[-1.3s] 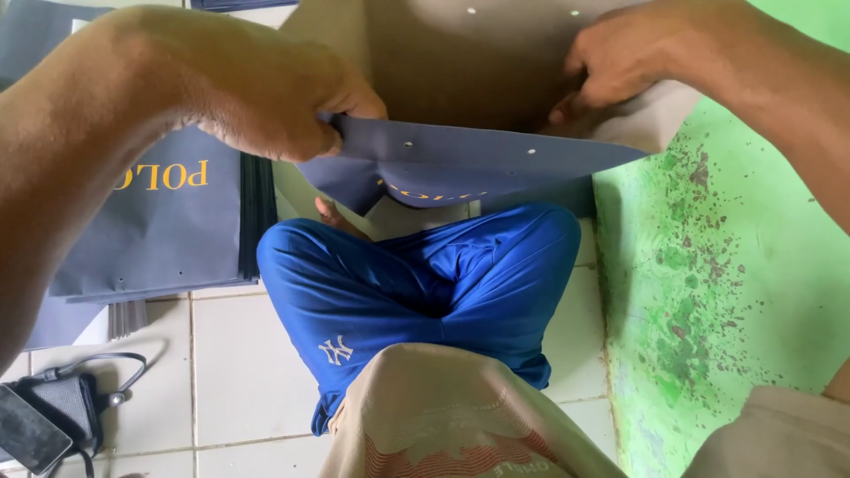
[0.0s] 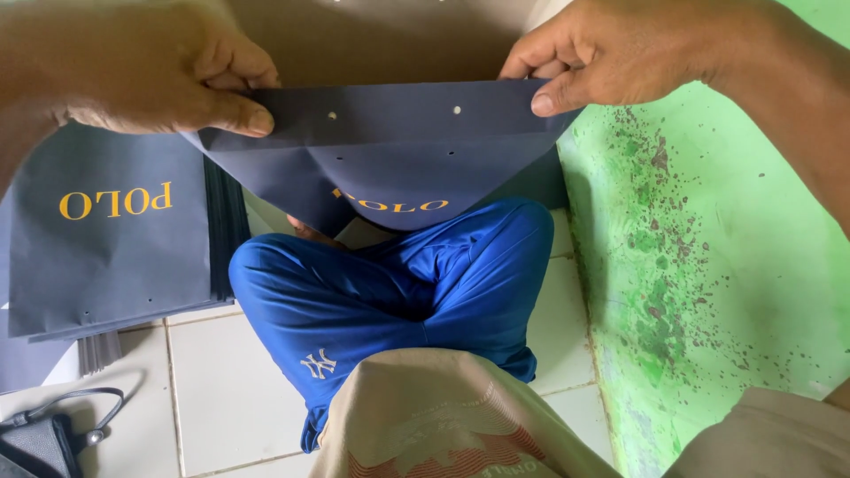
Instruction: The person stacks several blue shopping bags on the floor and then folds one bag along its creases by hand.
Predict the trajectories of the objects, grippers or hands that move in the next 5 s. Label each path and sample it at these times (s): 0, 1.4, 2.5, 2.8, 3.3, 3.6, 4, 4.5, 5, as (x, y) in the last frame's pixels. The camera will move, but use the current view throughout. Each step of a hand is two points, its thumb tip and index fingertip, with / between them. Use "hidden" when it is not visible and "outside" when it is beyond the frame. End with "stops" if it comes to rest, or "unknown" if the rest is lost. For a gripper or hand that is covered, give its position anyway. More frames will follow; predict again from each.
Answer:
navy POLO paper bag: (392, 126) (401, 136) (431, 150) (443, 148) (442, 137) (444, 136) (446, 139) (439, 118) (404, 108)
left hand: (263, 126)/(258, 142) (336, 143)/(314, 115) (390, 165)/(367, 146) (412, 150)/(400, 134) (418, 157)/(406, 117) (410, 150)/(405, 116) (414, 146)/(404, 132) (394, 123)/(388, 55) (300, 118)/(289, 111)
right hand: (538, 107)/(503, 112) (480, 166)/(490, 103) (492, 147)/(497, 141) (489, 152)/(492, 137) (512, 148)/(508, 110) (510, 163)/(496, 101) (494, 131)/(511, 142) (508, 112)/(533, 99) (501, 94)/outside

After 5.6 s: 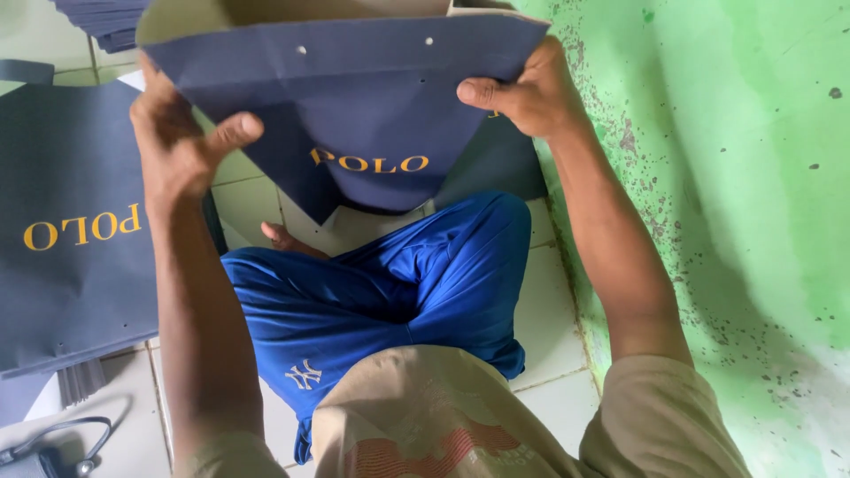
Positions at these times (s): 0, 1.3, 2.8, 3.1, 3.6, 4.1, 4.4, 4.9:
navy POLO paper bag: (359, 106) (442, 64) (466, 107) stops
right hand: (458, 91)/(469, 73) (597, 67)/(607, 51) (512, 193)/(534, 197) (503, 196)/(542, 197) (459, 167)/(472, 148) (431, 197)/(446, 166) (462, 170)/(477, 177) (392, 150)/(421, 134)

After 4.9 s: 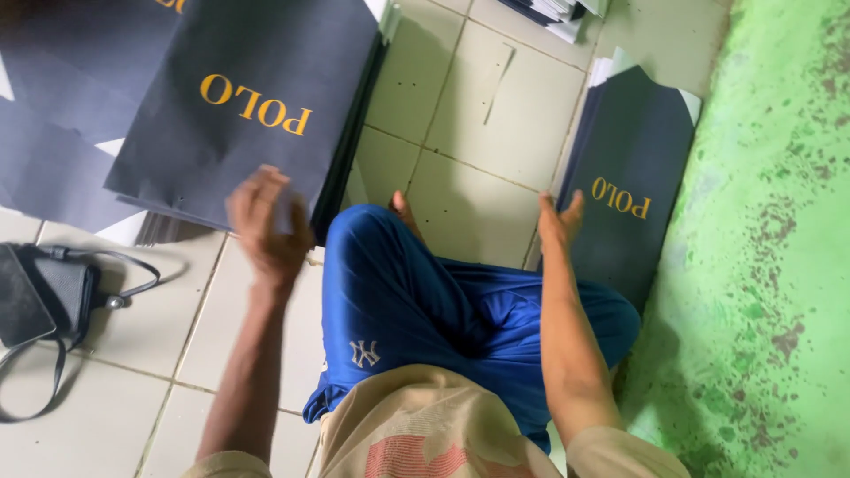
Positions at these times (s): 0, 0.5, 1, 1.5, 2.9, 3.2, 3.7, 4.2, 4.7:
stack of navy POLO bags: (259, 100) (272, 106) (283, 106) (290, 114) (308, 128) (314, 127) (314, 117) (311, 119) (290, 105)
left hand: (296, 196)/(288, 184) (158, 168)/(128, 163) (185, 186)/(153, 217) (212, 192)/(210, 201) (142, 174)/(170, 190) (157, 151)/(157, 162) (159, 131)/(184, 156) (178, 152)/(192, 173) (152, 138)/(176, 148)
right hand: (547, 192)/(578, 193) (336, 136)/(380, 138) (328, 133)/(368, 144) (324, 135)/(355, 144) (328, 161)/(339, 160) (326, 160)/(336, 161) (338, 142)/(350, 138) (331, 123)/(346, 119) (322, 99)/(342, 101)

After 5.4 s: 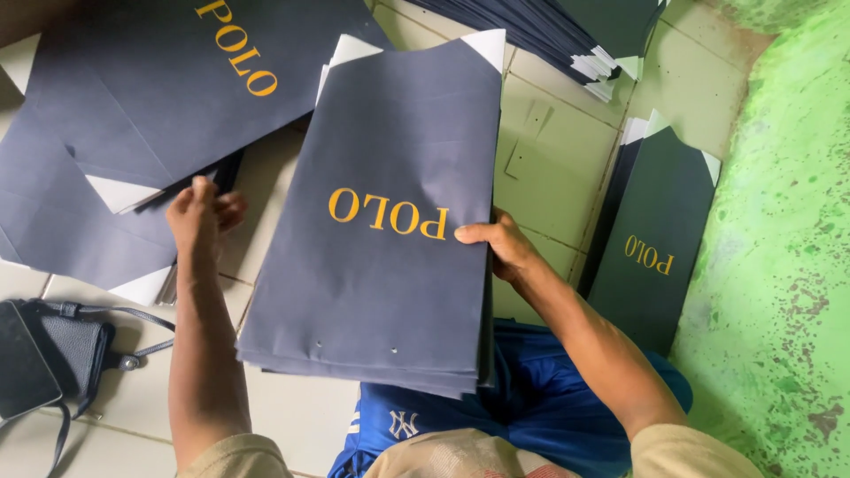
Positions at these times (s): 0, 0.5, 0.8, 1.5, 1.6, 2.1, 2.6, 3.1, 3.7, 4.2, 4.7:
stack of navy POLO bags: (388, 212) (366, 246) (371, 261) (461, 262) (473, 263) (687, 313) outside outside outside (816, 259) (829, 292)
flat navy POLO paper bag: (193, 80) (227, 78) (228, 84) (218, 109) (218, 110) (386, 111) stops
left hand: (197, 173)/(207, 184) (235, 154)/(235, 130) (234, 153)/(230, 136) (235, 163)/(234, 149) (258, 165)/(259, 165) (431, 197)/(457, 213) (516, 290)/(508, 253) (564, 329)/(539, 289) (667, 234)/(662, 216) (626, 243)/(618, 225) (623, 262)/(589, 220)
right hand: (447, 235)/(457, 216) (459, 257)/(468, 238) (475, 264)/(483, 247) (544, 267)/(523, 269) (539, 273)/(521, 272) (540, 286)/(532, 270) (609, 328)/(603, 302) (707, 371)/(701, 341) (786, 275)/(795, 258) (703, 278)/(732, 260) (654, 322)/(676, 300)

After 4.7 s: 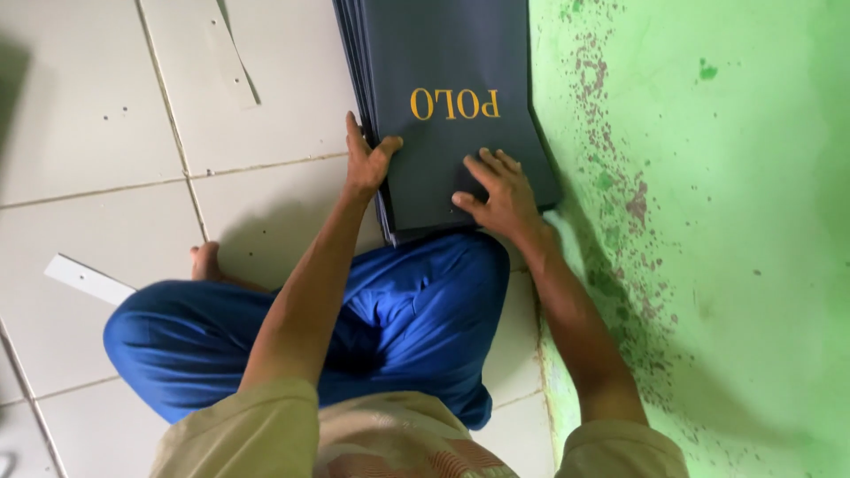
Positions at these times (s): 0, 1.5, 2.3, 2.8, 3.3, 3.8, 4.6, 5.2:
stack of navy POLO bags: (449, 106) (451, 313) stops
navy POLO paper bag: hidden (450, 147) (415, 127) (295, 184) (260, 200) (179, 171) (113, 264) (197, 237)
left hand: (402, 143)/(352, 113) (391, 213)/(395, 205) (350, 215)/(347, 204) (230, 300)/(201, 263) (214, 342)/(183, 297) (21, 248)/outside outside outside
right hand: (454, 194)/(470, 154) (415, 246)/(420, 243) (493, 202)/(515, 186) (396, 245)/(416, 209) (365, 224)/(368, 191) (349, 197)/(369, 172) (318, 203)/(312, 156) (309, 218)/(341, 220)

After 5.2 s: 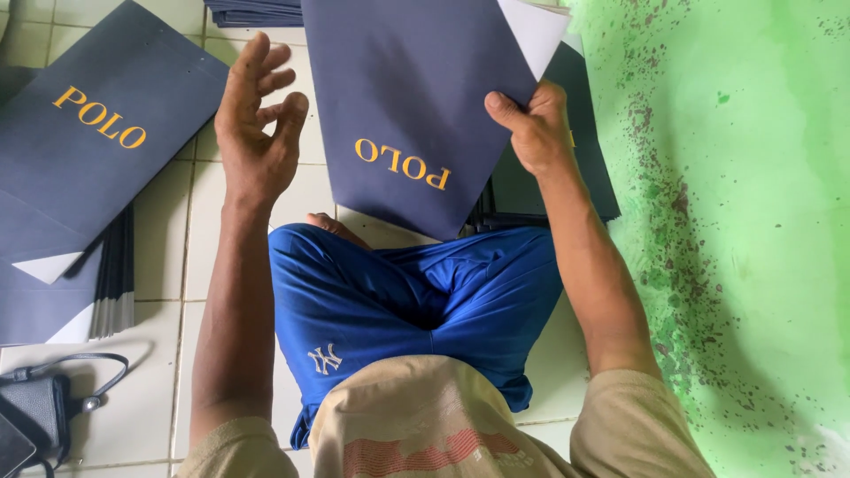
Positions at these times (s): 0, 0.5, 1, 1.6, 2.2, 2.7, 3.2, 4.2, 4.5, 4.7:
navy POLO paper bag: (418, 106) (378, 123) (386, 126) (412, 139) (447, 154) (447, 156) (437, 165) (426, 164) stops
left hand: (302, 95)/(262, 40) (412, 107)/(394, 23) (391, 116)/(388, 47) (338, 147)/(305, 148) (365, 179)/(331, 151) (394, 155)/(345, 149) (397, 139)/(374, 142) (413, 174)/(369, 140) (403, 173)/(379, 144) (397, 172)/(379, 142)
right hand: (484, 98)/(496, 110) (402, 191)/(407, 128) (440, 70)/(385, 31) (551, 83)/(539, 93) (578, 180)/(553, 116) (481, 186)/(478, 182) (462, 173)/(449, 173) (421, 156)/(445, 149) (428, 156)/(446, 146) (432, 155)/(457, 138)

